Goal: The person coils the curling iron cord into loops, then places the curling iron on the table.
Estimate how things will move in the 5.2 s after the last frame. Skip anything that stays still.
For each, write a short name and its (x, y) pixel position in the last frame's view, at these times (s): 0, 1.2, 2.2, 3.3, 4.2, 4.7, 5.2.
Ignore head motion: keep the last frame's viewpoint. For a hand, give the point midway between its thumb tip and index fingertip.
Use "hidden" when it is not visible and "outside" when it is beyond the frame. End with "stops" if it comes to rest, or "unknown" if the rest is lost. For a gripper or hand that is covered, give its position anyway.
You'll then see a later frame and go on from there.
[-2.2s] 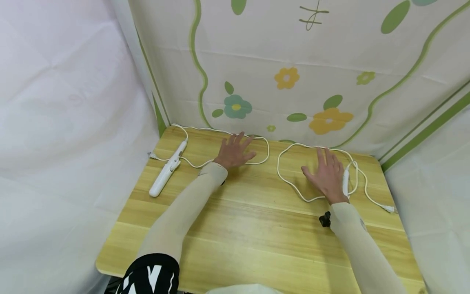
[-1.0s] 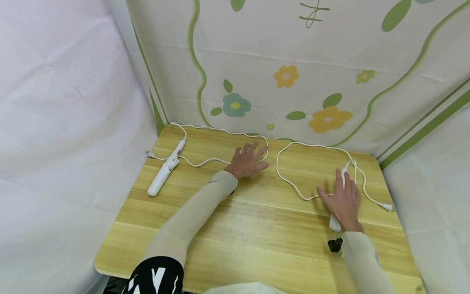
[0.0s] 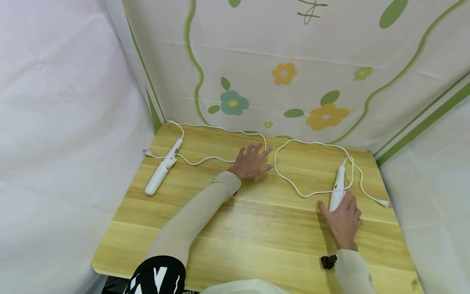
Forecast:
white corded curling iron: (337, 194) (335, 191) (332, 195) (316, 192) (305, 184) (297, 178) (292, 172)
left hand: (273, 157) (276, 159) (290, 175) (277, 176) (261, 173) (251, 169) (242, 168)
right hand: (337, 197) (342, 208) (339, 209) (323, 203) (312, 191) (306, 184) (306, 173)

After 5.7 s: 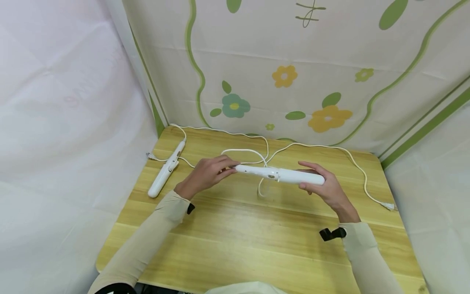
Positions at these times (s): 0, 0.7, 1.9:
white corded curling iron: (281, 175) (284, 174) (309, 168)
left hand: (237, 169) (239, 168) (221, 160)
right hand: (301, 175) (304, 178) (333, 172)

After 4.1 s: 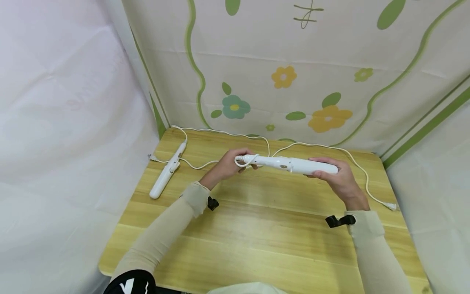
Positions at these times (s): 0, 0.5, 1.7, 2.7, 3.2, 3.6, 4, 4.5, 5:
white corded curling iron: (291, 164) (294, 154) (290, 168) (297, 166) (295, 161) (297, 155) (304, 152) (294, 164) (290, 175)
left hand: (255, 161) (255, 166) (249, 153) (258, 162) (264, 167) (263, 166) (263, 169) (257, 161) (253, 149)
right hand: (313, 167) (314, 160) (311, 171) (319, 169) (316, 165) (318, 162) (325, 158) (315, 168) (312, 177)

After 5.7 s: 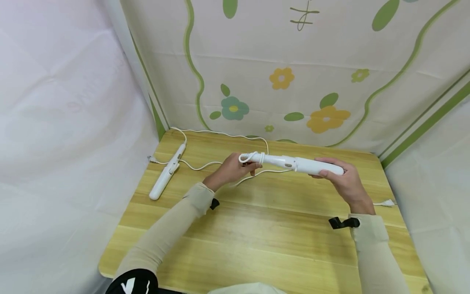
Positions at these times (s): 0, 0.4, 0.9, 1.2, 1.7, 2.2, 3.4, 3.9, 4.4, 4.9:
white corded curling iron: (297, 164) (294, 160) (295, 159) (300, 156) (294, 169) (287, 181) (293, 162) (297, 162) (289, 172) (286, 184)
left hand: (259, 169) (263, 171) (260, 172) (261, 171) (257, 160) (256, 157) (260, 174) (260, 173) (256, 163) (256, 164)
right hand: (320, 168) (317, 164) (316, 164) (320, 161) (315, 173) (309, 182) (315, 167) (317, 167) (311, 175) (307, 184)

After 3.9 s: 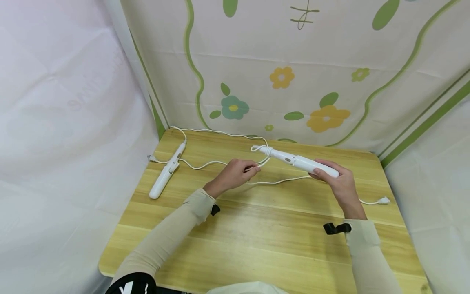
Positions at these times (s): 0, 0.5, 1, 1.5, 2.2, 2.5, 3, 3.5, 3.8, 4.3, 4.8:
white corded curling iron: (297, 161) (289, 171) (286, 183) (293, 172) (291, 164) (293, 163) (292, 169) (283, 189) (285, 187) (294, 163) (291, 162)
left hand: (260, 172) (256, 162) (256, 163) (258, 173) (259, 176) (260, 173) (255, 166) (254, 163) (257, 169) (264, 174) (262, 174)
right hand: (317, 166) (311, 174) (307, 183) (317, 173) (314, 169) (315, 168) (311, 173) (304, 187) (309, 186) (318, 168) (314, 167)

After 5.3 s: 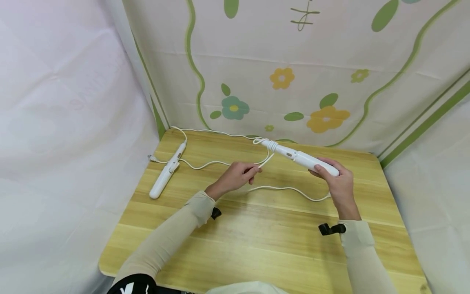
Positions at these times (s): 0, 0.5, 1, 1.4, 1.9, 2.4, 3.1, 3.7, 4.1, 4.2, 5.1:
white corded curling iron: (298, 157) (291, 168) (284, 183) (290, 176) (289, 167) (291, 164) (286, 175) (282, 181) (280, 183) (280, 185) (286, 165)
left hand: (261, 172) (254, 161) (256, 160) (259, 175) (264, 180) (260, 176) (258, 162) (262, 166) (257, 162) (257, 162) (261, 177)
right hand: (318, 163) (312, 172) (307, 183) (315, 176) (314, 170) (314, 168) (308, 177) (303, 181) (302, 182) (303, 183) (310, 168)

